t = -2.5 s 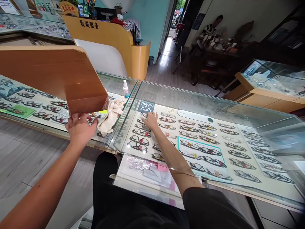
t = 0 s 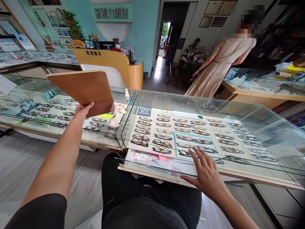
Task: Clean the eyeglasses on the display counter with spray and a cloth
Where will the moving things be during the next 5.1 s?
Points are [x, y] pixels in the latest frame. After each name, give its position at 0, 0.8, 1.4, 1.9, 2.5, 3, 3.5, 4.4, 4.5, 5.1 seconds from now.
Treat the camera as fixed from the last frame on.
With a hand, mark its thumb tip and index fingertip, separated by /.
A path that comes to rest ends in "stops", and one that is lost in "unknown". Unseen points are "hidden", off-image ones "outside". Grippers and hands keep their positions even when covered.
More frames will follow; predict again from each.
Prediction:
wooden stand-up mirror: [88, 90] [89, 91] [74, 81] [146, 38] [226, 86] [226, 95] [229, 99] [230, 101] stops
glass-fronted counter drawer: [162, 168] [162, 162] stops
left hand: [94, 103]/[86, 104] [89, 105]/[86, 103] [81, 99]/[77, 103] [130, 84]/[129, 81] [188, 105]/[189, 98] [191, 109]/[191, 102] [192, 112]/[189, 105] [142, 148]/[149, 134] [145, 144]/[150, 134] [117, 114]/[117, 113]
right hand: [181, 172]/[189, 149] [141, 123]/[143, 109] [84, 79]/[92, 61] [173, 33]/[176, 24] [244, 82]/[246, 79] [241, 94]/[247, 88] [246, 101]/[253, 94] unknown

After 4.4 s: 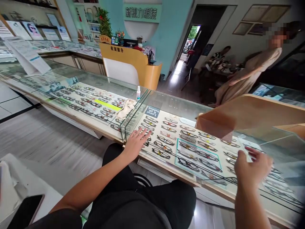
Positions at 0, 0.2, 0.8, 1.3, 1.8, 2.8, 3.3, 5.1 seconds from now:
cream cleaning cloth: [126, 109] [126, 109] [129, 107] [159, 148] [193, 137] [168, 116] [175, 114] [182, 125]
drawer with pink slips and white packets: [91, 126] [91, 126] [91, 126] [91, 126] [91, 126] [91, 126] [90, 124] [90, 137]
left hand: [142, 144]/[152, 133] [145, 142]/[153, 134] [125, 108]/[126, 107] [161, 149]/[163, 149] [149, 127]/[143, 115] [140, 164]/[138, 166] [111, 136]/[110, 138] [107, 155]/[98, 159]

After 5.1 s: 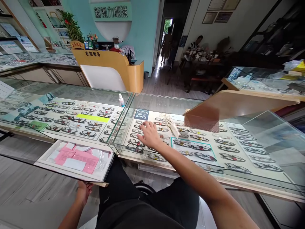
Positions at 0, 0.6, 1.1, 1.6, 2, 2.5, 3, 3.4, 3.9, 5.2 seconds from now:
cream cleaning cloth: [171, 125] [171, 125] [171, 125] [171, 125] [167, 119] [168, 119] [171, 114] [168, 115] [178, 121] [172, 114]
drawer with pink slips and white packets: [76, 160] [71, 169] [64, 181] stops
black eyeglasses with orange tag: [106, 140] [106, 140] [106, 140] [106, 140] [106, 140] [103, 139] [102, 137] [98, 141] [92, 177] [146, 136]
black eyeglasses with orange tag: [110, 133] [110, 133] [110, 133] [110, 133] [110, 133] [110, 133] [106, 132] [101, 136] [94, 165] [147, 127]
right hand: [137, 134]/[139, 129] [138, 134]/[141, 132] [141, 134]/[143, 132] [142, 133]/[143, 131] [163, 119]/[166, 115] [166, 118]/[169, 117] [169, 113]/[171, 112] [167, 114]/[168, 113] [141, 138]/[139, 138] [171, 112]/[171, 112]

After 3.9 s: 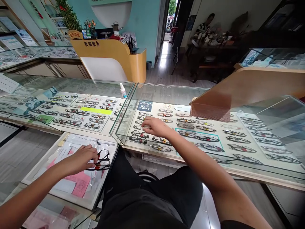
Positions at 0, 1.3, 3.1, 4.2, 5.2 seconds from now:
cream cleaning cloth: [183, 110] [178, 104] [177, 107] [175, 107] [174, 107]
black eyeglasses with orange tag: [98, 165] [150, 127] [147, 125] stops
black eyeglasses with orange tag: [99, 155] [151, 117] [146, 116] stops
slim black eyeglasses with orange tag: [117, 114] [117, 114] [117, 111] [100, 146] [150, 103]
left hand: [92, 165]/[94, 167] [150, 131]/[149, 129] [122, 119]/[122, 118] [100, 149]/[94, 149] [146, 109]/[146, 108]
right hand: [144, 129]/[143, 129] [176, 101]/[176, 102] [177, 107]/[176, 107] [174, 107]/[174, 106] [173, 108]/[173, 107]

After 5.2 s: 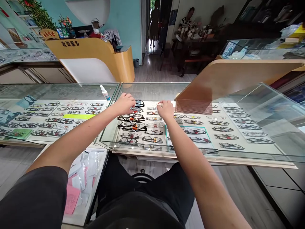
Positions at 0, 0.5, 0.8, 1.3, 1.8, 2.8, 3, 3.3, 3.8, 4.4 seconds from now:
left hand: [132, 110]/[131, 109] [132, 110]/[130, 110] [133, 112]/[129, 113] [105, 138]/[103, 142] [100, 163]/[97, 163] [110, 111]/[112, 110] [111, 113]/[114, 111] [113, 112]/[115, 112] [112, 112]/[114, 112] [108, 111]/[109, 114]

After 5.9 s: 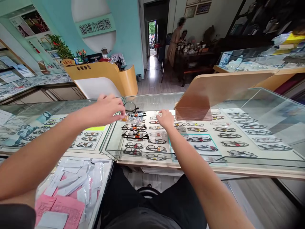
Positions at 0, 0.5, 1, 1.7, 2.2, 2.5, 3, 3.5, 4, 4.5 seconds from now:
thin dark eyeglasses with yellow tag: [129, 108] [140, 104] stops
left hand: [117, 118]/[116, 117] [140, 109]/[139, 109] [141, 111]/[139, 108] [140, 103]/[139, 104] [120, 164]/[117, 167] [102, 174]/[100, 175] [81, 151]/[80, 153] [84, 146]/[87, 146] [85, 145]/[87, 146] [87, 144]/[89, 145]

